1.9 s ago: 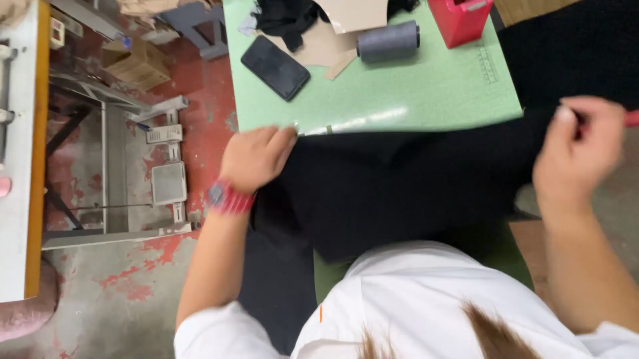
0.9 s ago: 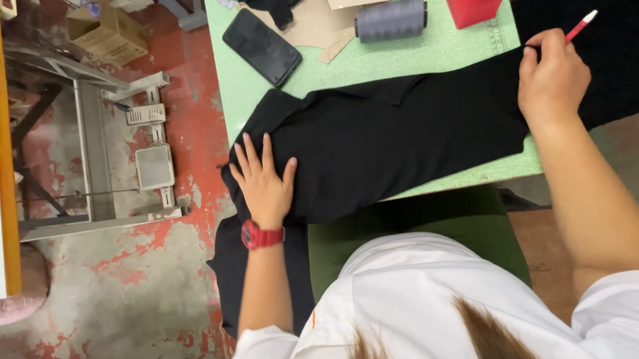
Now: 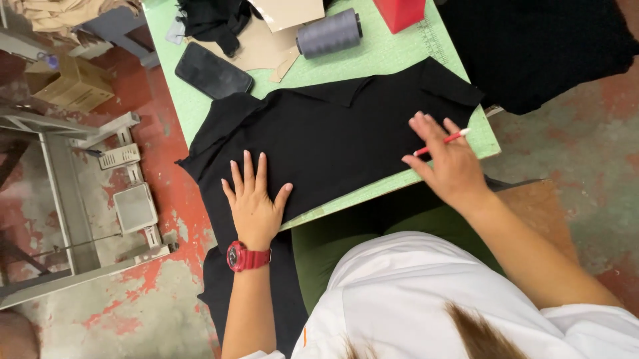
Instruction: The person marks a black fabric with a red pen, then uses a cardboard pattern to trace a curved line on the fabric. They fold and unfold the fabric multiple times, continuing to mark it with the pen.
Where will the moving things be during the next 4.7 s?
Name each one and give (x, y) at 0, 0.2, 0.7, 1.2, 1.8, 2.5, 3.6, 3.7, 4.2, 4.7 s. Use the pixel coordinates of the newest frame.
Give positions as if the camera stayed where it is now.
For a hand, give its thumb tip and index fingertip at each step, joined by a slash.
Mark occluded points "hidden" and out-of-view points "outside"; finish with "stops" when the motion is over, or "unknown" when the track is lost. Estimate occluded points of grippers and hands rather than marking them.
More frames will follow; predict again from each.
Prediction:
red marking pen: (441, 143) (538, 55) (442, 114) (444, 116) (534, 74) hidden (497, 53) (498, 53) (478, 126) (470, 135)
left hand: (291, 184)/(263, 155) (290, 185)/(261, 156) (331, 166)/(317, 135) (358, 130)/(341, 97) (344, 169)/(323, 136) (343, 80)/(331, 65) (340, 58)/(333, 61) (341, 60)/(332, 59) (334, 73)/(317, 70) (329, 70)/(318, 71)
right hand: (403, 158)/(415, 116) (473, 78)/(513, 27) (408, 142)/(411, 98) (408, 142)/(416, 97) (474, 90)/(493, 52) (460, 71)/(468, 60) (469, 69)/(475, 40) (470, 67)/(479, 40) (450, 149)/(453, 143) (452, 137)/(455, 145)

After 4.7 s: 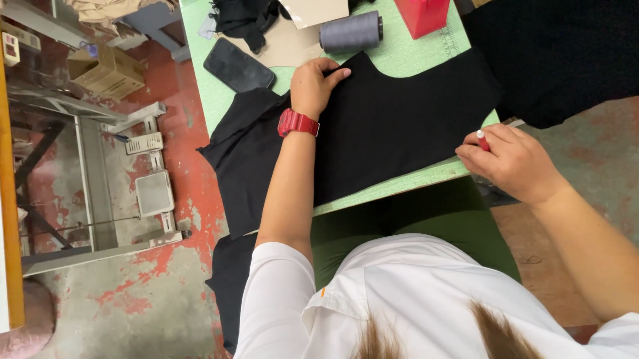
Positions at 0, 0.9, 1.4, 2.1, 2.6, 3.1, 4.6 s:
black fabric piece: (349, 130) (350, 132) (354, 141) (352, 141) (354, 144) (353, 144) (354, 134)
red marking pen: (483, 142) (498, 57) (394, 36) (400, 28) (400, 29) (402, 37) (544, 18)
left hand: (349, 71)/(339, 72) (352, 71)/(343, 68) (351, 75)/(345, 76) (358, 81)/(350, 82) (364, 89)/(357, 80) (363, 76)/(360, 73) (342, 72)/(340, 72)
right hand: (465, 143)/(468, 151) (446, 105)/(452, 85) (367, 86)/(368, 55) (366, 78)/(380, 71) (363, 78)/(386, 72) (381, 87)/(390, 80) (485, 51)/(507, 30)

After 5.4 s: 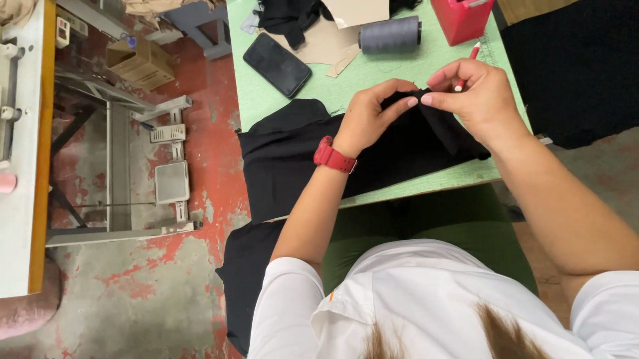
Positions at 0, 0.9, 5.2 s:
black fabric piece: (374, 160) (380, 160) (385, 206)
red marking pen: (467, 66) (497, 56) hidden
left hand: (414, 101)/(418, 92) (419, 105)/(419, 103) (210, 220)/(233, 204)
right hand: (422, 99)/(430, 84) (443, 80)/(456, 69) (589, 152)/(627, 167)

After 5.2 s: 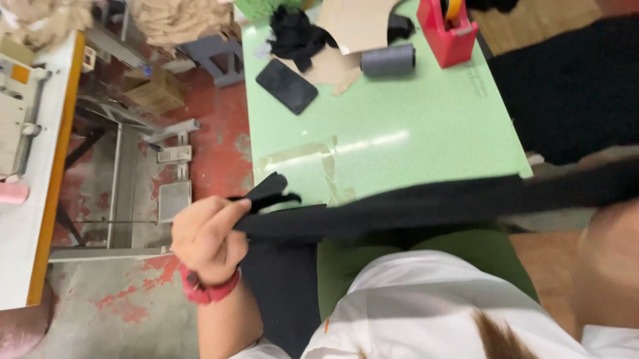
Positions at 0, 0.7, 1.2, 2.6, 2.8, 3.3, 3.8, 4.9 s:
black fabric piece: (379, 211) (385, 164) (382, 156) (351, 171) (338, 166) (361, 146) (371, 149) (378, 144)
red marking pen: hidden (544, 74) (523, 67) (365, 108) (364, 106) (469, 64) (501, 162) (516, 106)
left hand: (222, 215)/(243, 202) (334, 123)/(330, 124) (335, 118)/(327, 120) (253, 251)/(242, 241) (227, 233)/(202, 216) (250, 183)/(212, 188) (362, 180)/(348, 150) (395, 169)/(379, 136)
right hand: (556, 160)/(587, 171) (507, 101)/(501, 98) (480, 76)/(493, 75) (353, 136)/(344, 119) (352, 135)/(343, 118) (431, 86)/(434, 61) (476, 176)/(466, 171) (469, 138)/(478, 107)

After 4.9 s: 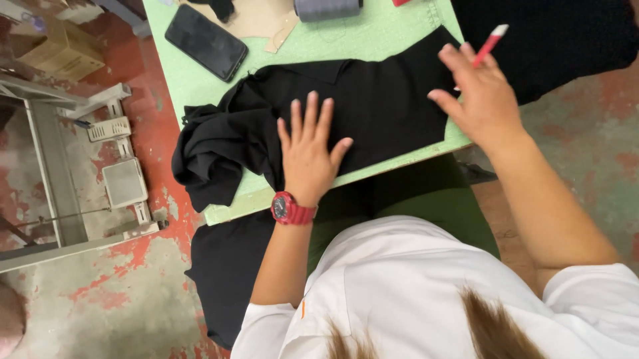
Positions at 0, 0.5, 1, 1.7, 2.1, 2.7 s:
black fabric piece: (329, 110) (321, 115) (316, 120) (297, 115) (291, 120) (200, 144)
red marking pen: (486, 49) (457, 37) (478, 31) (416, 47) outside outside
large cardboard pattern: outside outside outside outside outside (325, 108)
left hand: (351, 139)/(329, 100) (348, 135)/(323, 96) (415, 169)/(398, 113) (358, 150)/(322, 110) (340, 155)/(303, 120) (193, 153)/(249, 106)
right hand: (432, 92)/(442, 53) (406, 89)/(424, 37) (437, 81)/(439, 46) (367, 87)/(379, 39) (280, 4)/outside (423, 26)/(422, 27)

